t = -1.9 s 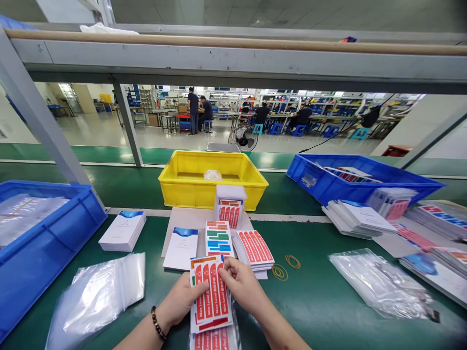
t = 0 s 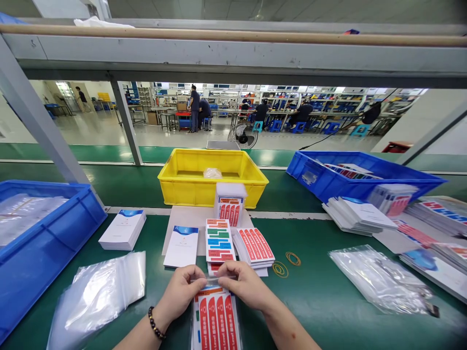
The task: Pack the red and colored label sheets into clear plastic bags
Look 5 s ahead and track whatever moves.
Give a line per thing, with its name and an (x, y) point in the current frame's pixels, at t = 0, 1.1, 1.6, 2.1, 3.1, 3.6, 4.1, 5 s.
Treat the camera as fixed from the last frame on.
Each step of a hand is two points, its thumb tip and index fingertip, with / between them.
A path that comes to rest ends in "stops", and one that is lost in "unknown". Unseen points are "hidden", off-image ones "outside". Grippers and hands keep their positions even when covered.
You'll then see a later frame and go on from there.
clear plastic bag: hidden hidden hidden hidden (204, 302) (204, 305) (206, 312) (202, 306)
left hand: (211, 280)/(203, 285) (211, 287)/(206, 293) (196, 266)/(200, 268) (173, 270)/(171, 284) (195, 286)/(191, 301) (208, 273)/(203, 286) (208, 282)/(200, 293) (197, 272)/(200, 270)
right hand: (221, 281)/(218, 279) (214, 287)/(216, 292) (223, 264)/(221, 268) (223, 263)/(222, 270) (207, 292)/(197, 270) (207, 286)/(203, 283) (210, 278)/(219, 292) (215, 279)/(209, 286)

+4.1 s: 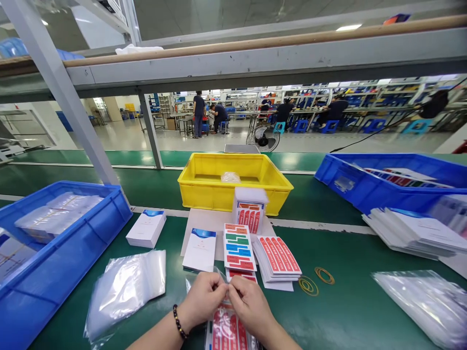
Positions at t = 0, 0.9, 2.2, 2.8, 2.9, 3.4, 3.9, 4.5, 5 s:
clear plastic bag: (226, 316) (223, 309) (255, 332) stops
white booklet with blue top: (200, 249) (200, 249) (216, 268) (224, 304) (225, 304) (246, 301) (245, 305) (245, 304) (245, 300)
multicolored label sheet: (239, 247) (239, 247) (239, 247) (239, 241) (244, 236) (222, 289) stops
left hand: (227, 287)/(219, 296) (216, 275)/(219, 274) (200, 254)/(225, 268) (221, 285)/(232, 284) (221, 279)/(233, 282) (223, 270)/(229, 273) (225, 273)/(228, 277) (224, 272)/(227, 275) (223, 271)/(226, 273)
right hand: (229, 283)/(238, 299) (235, 285)/(228, 291) (239, 276)/(227, 272) (252, 259)/(245, 255) (257, 257)/(248, 252) (272, 251)/(272, 259) (278, 272)/(279, 263) (286, 265)/(275, 266) (279, 262)/(277, 269)

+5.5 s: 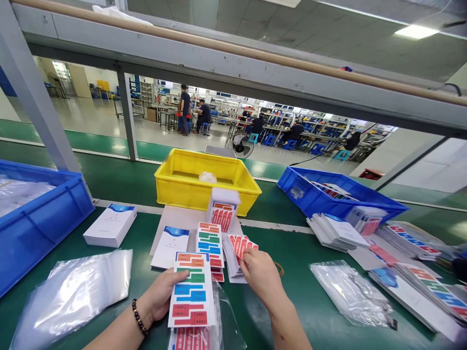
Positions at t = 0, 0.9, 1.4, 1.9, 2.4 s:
clear plastic bag: (223, 328) (223, 328) (223, 328) (223, 328) (197, 326)
multicolored label sheet: (190, 289) (190, 288) (183, 314) hidden hidden
red label sheet: (244, 248) (242, 250) (190, 277) (202, 285) (215, 263)
left hand: (196, 271)/(196, 272) (193, 269)/(196, 272) (189, 263)/(199, 266) (202, 294)/(205, 287) (198, 298)/(201, 303)
right hand: (244, 256)/(245, 264) (248, 255)/(241, 252) (197, 298)/(188, 297) (216, 262)/(214, 258) (228, 251)/(229, 247)

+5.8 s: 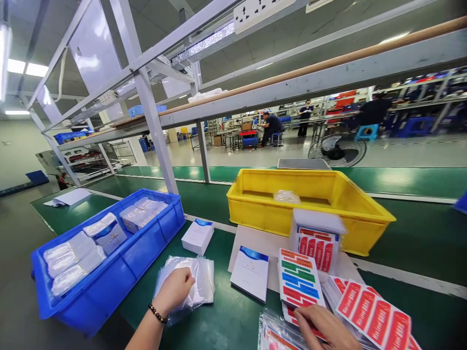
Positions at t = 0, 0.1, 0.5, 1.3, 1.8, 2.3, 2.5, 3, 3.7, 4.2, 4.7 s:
clear plastic bag: (188, 282) (193, 284) (281, 331) (288, 346) (286, 342) outside outside outside outside stops
white booklet with blue top: (250, 270) (250, 270) (250, 270) (250, 270) (250, 270) (250, 270) (250, 270) (250, 268) (278, 309) (284, 337) outside
multicolored label sheet: (300, 278) (300, 278) (300, 278) (300, 278) (300, 278) (300, 278) (300, 278) (300, 278) (296, 275) (306, 263) (276, 319)
red label sheet: (373, 316) (373, 316) (373, 316) (373, 316) (373, 316) (373, 316) (373, 316) (373, 316) (373, 316) (373, 316) (360, 303)
left hand: (191, 278)/(189, 286) (204, 276)/(201, 287) (271, 311)/(266, 319) (282, 318)/(272, 325) (268, 290)/(261, 305) (275, 322)/(268, 324) (278, 341)/(274, 348) outside (268, 298)/(279, 298) (279, 309)/(290, 319) (277, 297)/(287, 308)

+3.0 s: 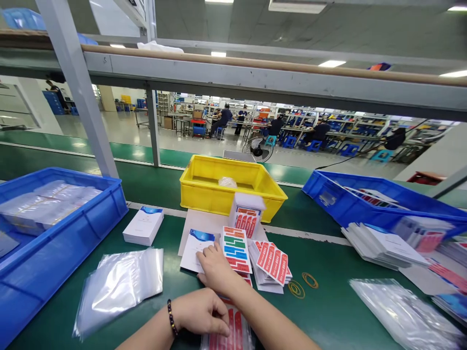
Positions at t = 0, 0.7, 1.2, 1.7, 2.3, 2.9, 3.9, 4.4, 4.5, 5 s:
clear plastic bag: (228, 331) (257, 331) (257, 331) (257, 331) (257, 331) (257, 331) (233, 323) (236, 332) (236, 331) (234, 324)
white booklet with blue top: (197, 249) (222, 280) (225, 301) (243, 302) (242, 314) hidden hidden hidden hidden hidden
multicolored label sheet: (236, 249) (236, 248) (242, 236) (218, 288) (216, 293) (221, 323) (233, 239) (226, 255) (227, 251) hidden
red label sheet: (272, 262) (272, 262) (272, 262) (270, 257) (235, 271) (225, 287) (251, 252) (240, 273) (243, 269) (230, 325)
left hand: (227, 333)/(224, 338) (217, 275)/(224, 272) (225, 282)/(231, 286) (222, 270)/(228, 276) (214, 255)/(234, 269) (232, 289)/(234, 278) (225, 299)/(225, 305) (231, 294)/(230, 299) (231, 294)/(230, 300) (227, 283)/(225, 290)
right hand: (198, 274)/(199, 259) (250, 264)/(241, 259) (255, 256)/(246, 252) (268, 270)/(267, 260) (250, 287)/(235, 279) (239, 274)/(237, 280) (268, 253)/(266, 251) (256, 260)/(255, 258) (257, 259)/(257, 255) (241, 279)/(237, 280)

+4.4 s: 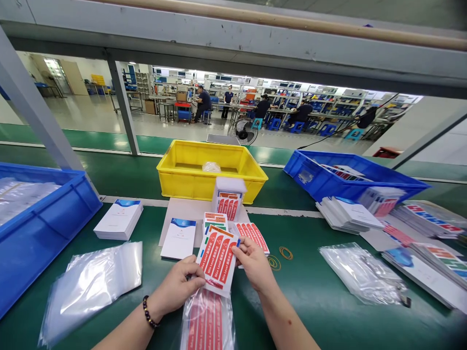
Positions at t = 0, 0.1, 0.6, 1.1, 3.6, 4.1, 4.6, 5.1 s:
clear plastic bag: (208, 319) (208, 318) (206, 311) (209, 309) (215, 310) hidden hidden hidden
red label sheet: (217, 258) (221, 253) (205, 310) (211, 318) stops
clear plastic bag: hidden hidden hidden hidden hidden (204, 288) (193, 294) (197, 294)
left hand: (208, 280)/(207, 285) (208, 280)/(207, 285) (204, 270)/(202, 277) (205, 268)/(198, 273) unknown
right hand: (232, 244)/(234, 242) (233, 243)/(235, 238) (218, 264)/(215, 265) (219, 273)/(212, 263) (220, 257)/(216, 266) (207, 276)/(198, 257) (205, 275)/(210, 287) (201, 281)/(200, 273)

